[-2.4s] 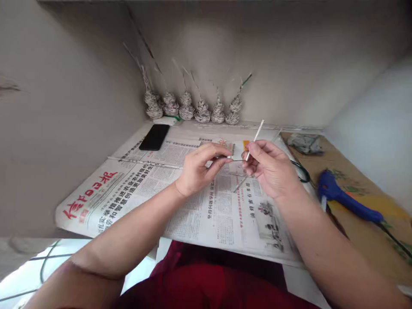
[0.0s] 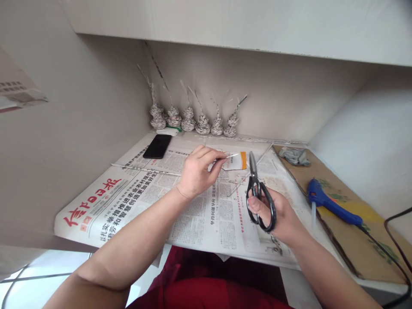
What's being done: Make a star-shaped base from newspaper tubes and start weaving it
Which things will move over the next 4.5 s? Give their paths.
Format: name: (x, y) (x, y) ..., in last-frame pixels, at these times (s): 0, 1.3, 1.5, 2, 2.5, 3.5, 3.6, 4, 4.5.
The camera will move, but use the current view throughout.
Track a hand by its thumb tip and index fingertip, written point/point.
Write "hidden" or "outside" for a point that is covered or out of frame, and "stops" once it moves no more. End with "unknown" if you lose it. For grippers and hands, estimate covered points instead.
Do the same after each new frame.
black scissors: (257, 192) (253, 190) (269, 185) (270, 176) (274, 176) (287, 178) stops
short white stick: (229, 156) (233, 163) (232, 162) (236, 165) (249, 154) (239, 169) stops
left hand: (224, 161)/(227, 158) (228, 167)/(231, 164) (228, 165)/(232, 162) (232, 167)/(235, 165) (226, 162)/(230, 149) (230, 167)/(232, 164) stops
right hand: (241, 201)/(251, 203) (243, 199)/(251, 203) (262, 191)/(269, 196) (266, 172)/(265, 168) (256, 150)/(256, 149) (243, 173)/(238, 172) (241, 173)/(238, 172) (241, 172)/(237, 173) (242, 172)/(238, 176)

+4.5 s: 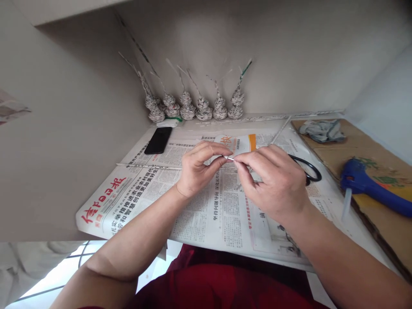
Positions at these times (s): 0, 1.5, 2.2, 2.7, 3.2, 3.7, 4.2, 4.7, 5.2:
short white stick: (235, 160) (252, 165) (254, 165) (251, 165) (255, 157) (249, 162) (246, 163) (249, 163) (247, 160)
rolled newspaper tube: (214, 156) (206, 150) (208, 150) (208, 150) (210, 151) (213, 153) (213, 155) (206, 150) (202, 148)
left hand: (230, 160)/(232, 155) (231, 160)/(235, 157) (232, 161)/(235, 158) (231, 161)/(235, 157) (224, 152)/(227, 147) (228, 157)/(232, 153) (229, 158)/(233, 155) (227, 157)/(232, 154) (226, 155)/(228, 152)
right hand: (242, 162)/(237, 167) (244, 161)/(239, 163) (243, 164)/(241, 164) (246, 161)/(241, 166) (252, 155)/(247, 158) (247, 160)/(241, 165) (245, 161)/(240, 167) (242, 161)/(239, 159) (240, 162)/(238, 157)

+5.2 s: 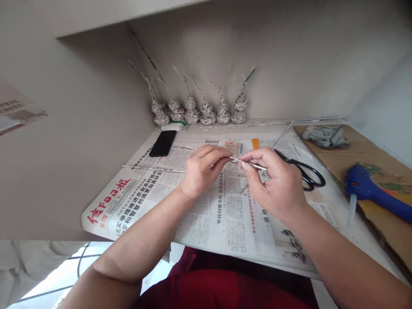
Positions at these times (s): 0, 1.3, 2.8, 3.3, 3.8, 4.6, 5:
blue hot glue gun: (373, 190) (373, 190) (376, 194) (357, 220) (302, 212) (293, 208) (285, 209)
rolled newspaper tube: (207, 152) (212, 156) (218, 157) (219, 163) (218, 160) stops
left hand: (231, 158)/(232, 156) (233, 161)/(235, 159) (234, 161)/(232, 156) (237, 166)/(237, 162) (239, 169)/(238, 163) (239, 171)/(240, 166) (239, 170)/(240, 167)
right hand: (244, 166)/(243, 161) (245, 161)/(245, 165) (386, 206)/(379, 193) (331, 221)/(318, 199) (291, 220)/(279, 201) (287, 219)/(286, 204) (286, 212)/(292, 214)

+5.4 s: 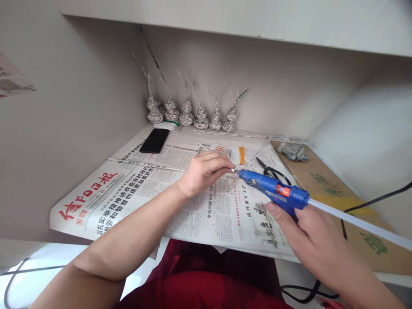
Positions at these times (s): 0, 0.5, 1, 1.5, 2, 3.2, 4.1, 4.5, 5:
blue hot glue gun: (275, 190) (302, 184) (318, 181) (324, 183) stops
rolled newspaper tube: (216, 157) (214, 153) (213, 154) (210, 149) (214, 148) (217, 161) (214, 160) (206, 161) (199, 162)
long rolled newspaper tube: (163, 167) (163, 167) (163, 167) (163, 167) (172, 150) (313, 124) (309, 144) (306, 154) (306, 164)
left hand: (234, 171)/(235, 169) (230, 164)/(232, 162) (229, 162)/(232, 160) (226, 158)/(229, 157) (231, 175)/(240, 171) (232, 165)/(234, 161) (232, 163)/(233, 159) (230, 163)/(233, 159) (226, 161)/(226, 163)

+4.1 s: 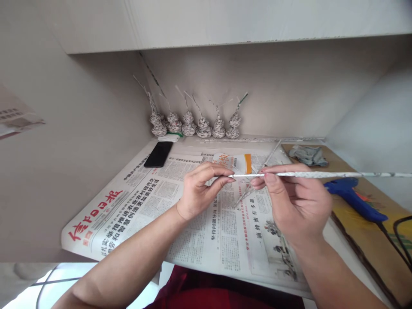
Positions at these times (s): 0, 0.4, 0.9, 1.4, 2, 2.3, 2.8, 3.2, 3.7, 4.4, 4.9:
rolled newspaper tube: (212, 177) (204, 177) (198, 178) (200, 178) (200, 177) (200, 177) (203, 183) (202, 180) (199, 179) stops
long rolled newspaper tube: (315, 174) (315, 182) (319, 186) (321, 188) (317, 185) (316, 186) (317, 187) (317, 188) (321, 179) (311, 168) (291, 156)
left hand: (232, 179)/(234, 175) (231, 179)/(234, 174) (227, 176)/(227, 177) (229, 180)/(229, 174) (228, 178)/(228, 178) (226, 178)/(227, 180) (229, 182)/(228, 180) (232, 187)/(227, 168) (224, 178)/(224, 181) (224, 179)/(223, 181) (222, 175)/(221, 174)
right hand: (264, 176)/(265, 171) (259, 175)/(261, 178) (250, 173)/(252, 177) (251, 172)/(254, 177) (246, 173)/(249, 180) (244, 174)/(245, 181) (245, 174)/(246, 180) (247, 173)/(248, 179) (254, 172)/(255, 176) (255, 169)/(259, 175) (253, 159)/(261, 168)

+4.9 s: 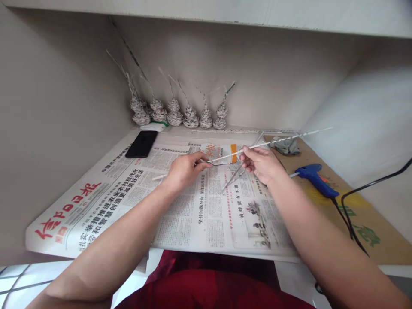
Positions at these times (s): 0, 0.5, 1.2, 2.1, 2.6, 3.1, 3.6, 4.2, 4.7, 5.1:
rolled newspaper tube: (185, 168) (185, 175) (185, 173) (183, 169) (186, 170) (184, 171) (188, 171) (185, 175) stops
long rolled newspaper tube: (270, 142) (254, 152) (259, 151) (263, 158) (271, 153) (264, 153) (270, 156) (263, 156) (265, 150) (261, 149)
left hand: (209, 164)/(208, 163) (214, 168)/(212, 167) (213, 166)/(213, 166) (210, 164)/(211, 161) (211, 165)/(209, 167) (214, 168)/(213, 162) (214, 166)/(212, 169) (216, 168)/(213, 172) (214, 168)/(212, 171) (213, 169)/(212, 167)
right hand: (238, 148)/(245, 156) (228, 158)/(232, 163) (228, 158)/(232, 161) (228, 156)/(230, 163) (225, 159)/(227, 161) (227, 158)/(230, 160) (223, 162)/(223, 164) (223, 164)/(222, 166) (233, 157)/(233, 162) (239, 153)/(239, 159)

